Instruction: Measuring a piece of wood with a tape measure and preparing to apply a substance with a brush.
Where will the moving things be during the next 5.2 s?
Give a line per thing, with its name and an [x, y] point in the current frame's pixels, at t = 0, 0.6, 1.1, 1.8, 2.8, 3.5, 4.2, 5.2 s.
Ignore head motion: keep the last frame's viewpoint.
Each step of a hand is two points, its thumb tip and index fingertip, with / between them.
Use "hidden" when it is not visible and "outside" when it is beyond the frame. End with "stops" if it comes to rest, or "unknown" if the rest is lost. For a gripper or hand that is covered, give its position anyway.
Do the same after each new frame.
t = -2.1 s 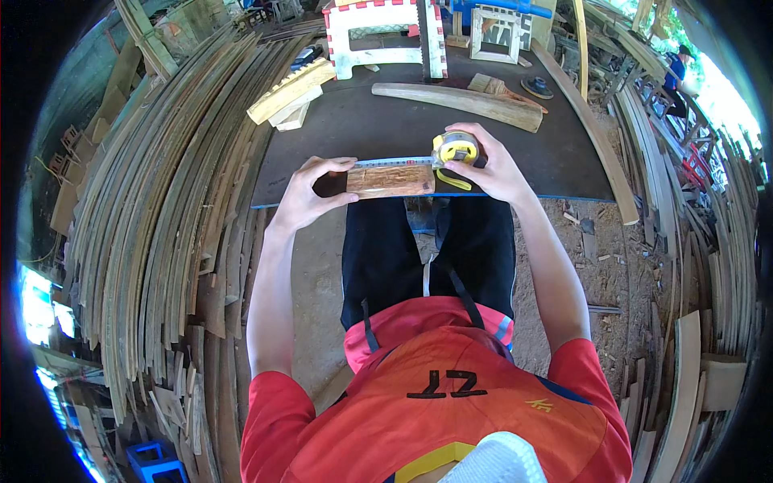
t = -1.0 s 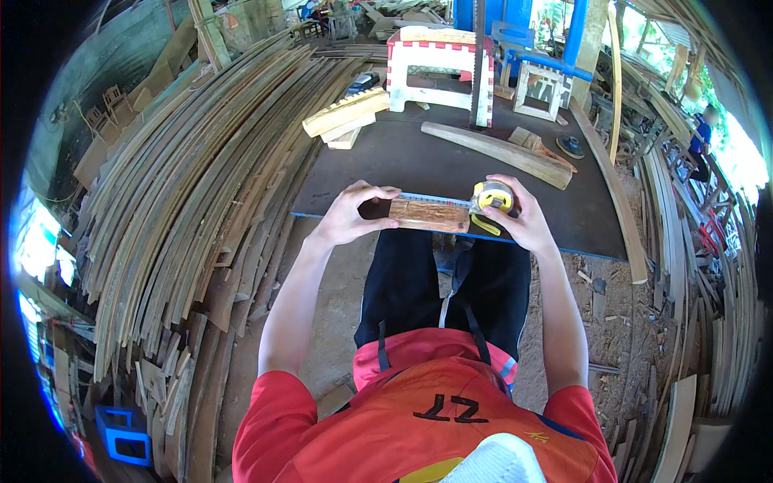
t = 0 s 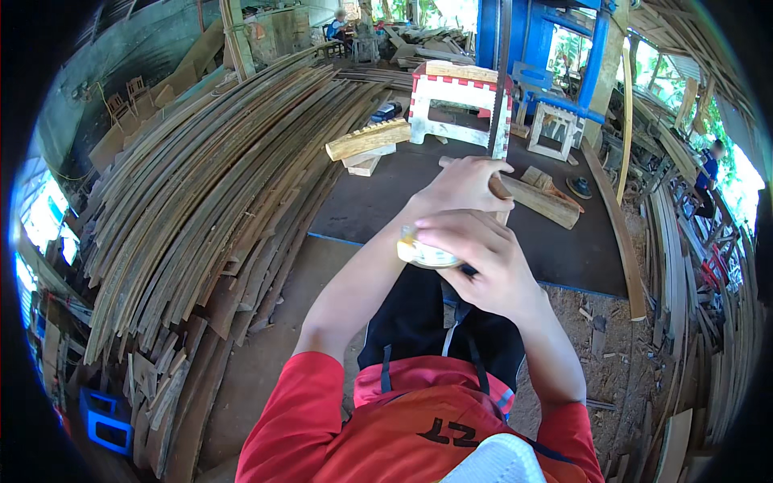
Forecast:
short brown wooden block: [498, 203] [499, 218] [465, 222] [456, 235] [469, 233] [466, 224] [459, 217] [469, 234]
yellow and silver tape measure: [428, 250] [401, 282] [522, 217] [509, 222] [510, 225] [510, 222] [499, 232] [513, 225]
left hand: [508, 208]/[509, 172] [523, 206]/[514, 174] [451, 223]/[456, 190] [456, 247]/[456, 207] [479, 257]/[476, 223] [479, 244]/[475, 215] [472, 235]/[481, 203] [478, 252]/[495, 218]
right hand: [436, 264]/[421, 237] [415, 292]/[388, 279] [511, 230]/[524, 200] [502, 228]/[513, 205] [502, 230]/[509, 208] [504, 230]/[511, 205] [491, 238]/[494, 214] [505, 231]/[511, 206]

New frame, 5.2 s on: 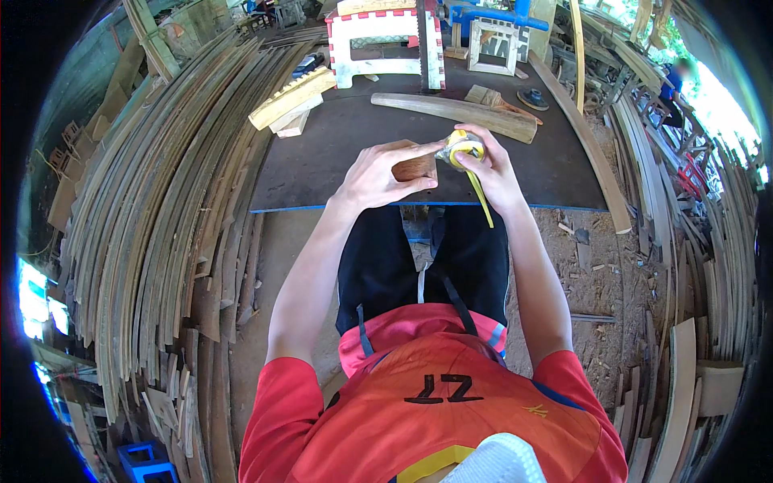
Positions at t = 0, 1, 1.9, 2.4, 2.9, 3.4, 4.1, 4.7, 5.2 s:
short brown wooden block: [414, 168] [407, 157] [377, 164] [370, 173] [325, 169] [329, 175] [410, 150] [390, 157] [401, 172]
yellow and silver tape measure: [463, 149] [457, 152] [455, 139] [430, 161] [421, 216] [415, 239] [508, 147] [469, 141] [446, 138]
left hand: [429, 185]/[440, 145] [421, 167]/[430, 138] [359, 139]/[375, 112] [315, 142]/[349, 110] [265, 157]/[299, 115] [269, 160]/[298, 121] [432, 162]/[426, 104] [412, 145]/[385, 106] [417, 168]/[401, 146]
right hand: [455, 157]/[456, 129] [450, 161]/[451, 133] [441, 146]/[452, 107] [414, 175]/[431, 122] [404, 224]/[422, 185] [397, 245]/[409, 210] [494, 154]/[512, 124] [456, 152]/[476, 120] [434, 156]/[436, 123]

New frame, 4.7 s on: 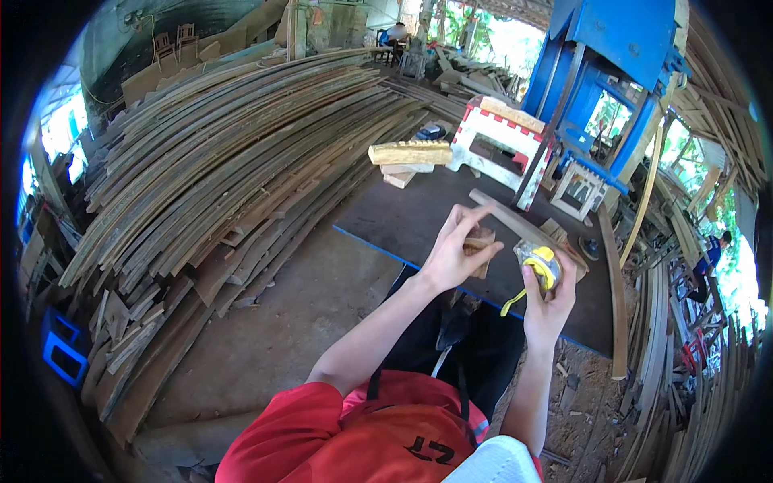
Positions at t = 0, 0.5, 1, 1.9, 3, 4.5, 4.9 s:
short brown wooden block: [478, 250] [481, 266] [487, 261] [467, 251] [473, 249] stops
yellow and silver tape measure: [540, 266] [527, 256] [533, 265] [505, 270] [532, 258] [531, 249] [533, 247]
left hand: [498, 249]/[495, 210] [495, 269]/[490, 246] [500, 274]/[493, 250] [470, 232]/[475, 222] [452, 237]/[456, 223] [450, 242]/[449, 228] [453, 244]/[451, 231]
right hand: [527, 270]/[552, 252] [512, 266]/[525, 242] [512, 266]/[529, 254] [489, 269]/[502, 264] [517, 260]/[541, 242] [517, 257]/[543, 234] [518, 255]/[543, 234]

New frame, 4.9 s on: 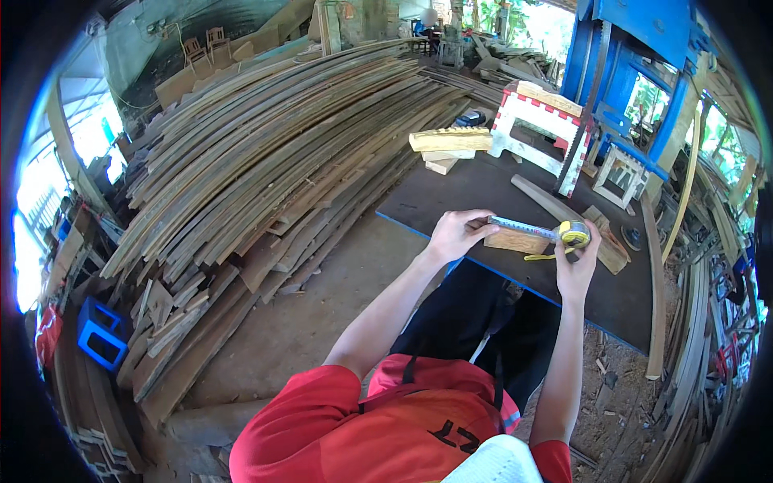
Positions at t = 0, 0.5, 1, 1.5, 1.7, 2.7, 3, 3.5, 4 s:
left hand: [494, 230]/[493, 217] [493, 230]/[490, 217] [492, 230]/[490, 216] [490, 228]/[487, 215] [491, 229]/[489, 216] [489, 230]/[489, 208] [502, 216]/[498, 189] [532, 228]/[541, 210] [527, 227]/[535, 208]
right hand: [560, 242]/[584, 221] [555, 239]/[585, 220] [555, 239]/[586, 219] [554, 239]/[585, 216] [554, 238]/[585, 215] [567, 236]/[590, 233] [573, 235]/[593, 234] [573, 234]/[593, 229] [545, 234]/[570, 225]

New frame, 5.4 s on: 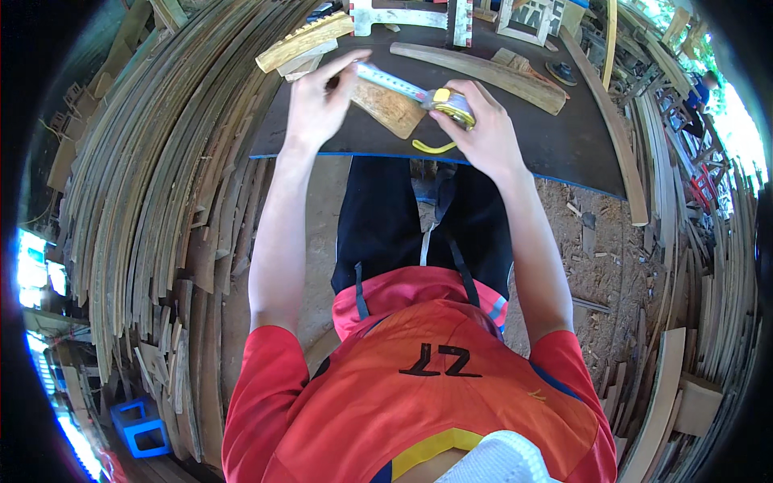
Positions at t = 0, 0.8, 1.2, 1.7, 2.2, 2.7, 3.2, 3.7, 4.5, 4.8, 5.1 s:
yellow and silver tape measure: [452, 107] [464, 113] [464, 111] [465, 108] [465, 110] [465, 105] stops
left hand: [356, 72]/[365, 59] [341, 96]/[350, 83] [340, 100]/[348, 88] [344, 98]/[350, 82] [347, 96]/[356, 83] [345, 98]/[350, 79] [350, 103]/[355, 86] [353, 106]/[362, 93] stops
right hand: [437, 113]/[449, 90] [447, 120]/[453, 92] [448, 120]/[453, 91] [448, 117]/[457, 89] [449, 119]/[458, 88] [449, 117]/[460, 89] [455, 114]/[467, 89] [455, 115]/[468, 89] stops

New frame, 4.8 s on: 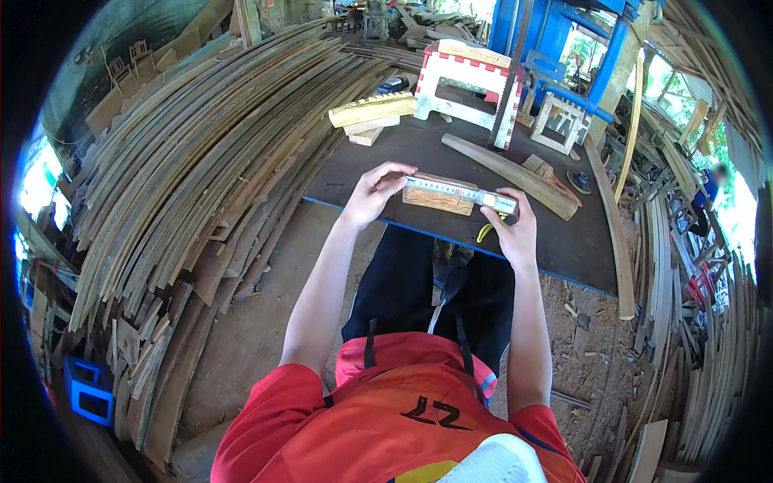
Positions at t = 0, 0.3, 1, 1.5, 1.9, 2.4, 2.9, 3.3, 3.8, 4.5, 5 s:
short brown wooden block: [438, 194] [439, 194] [439, 195] [450, 203] [446, 197] [461, 200] [457, 197] [457, 197] [455, 194] [453, 192] [450, 185]
yellow and silver tape measure: [499, 204] [499, 203] [498, 204] [513, 200] [516, 208] [515, 197] [507, 198] [507, 197] [503, 195] [502, 191] [501, 185]
left hand: [405, 182]/[413, 174] [405, 180]/[413, 172] [410, 186]/[414, 169] [449, 205]/[450, 177] [483, 221]/[473, 200] [474, 216]/[471, 197] [470, 208]/[469, 185] [470, 211]/[470, 188] [470, 207]/[468, 185] [468, 203]/[470, 176] [460, 185]/[470, 164]
right hand: [484, 210]/[499, 193] [485, 211]/[499, 194] [483, 211]/[498, 199] [503, 199]/[512, 194] [506, 204]/[518, 199] [508, 195]/[513, 191] [491, 202]/[501, 187] [490, 202]/[501, 184] [489, 199]/[500, 181] stops

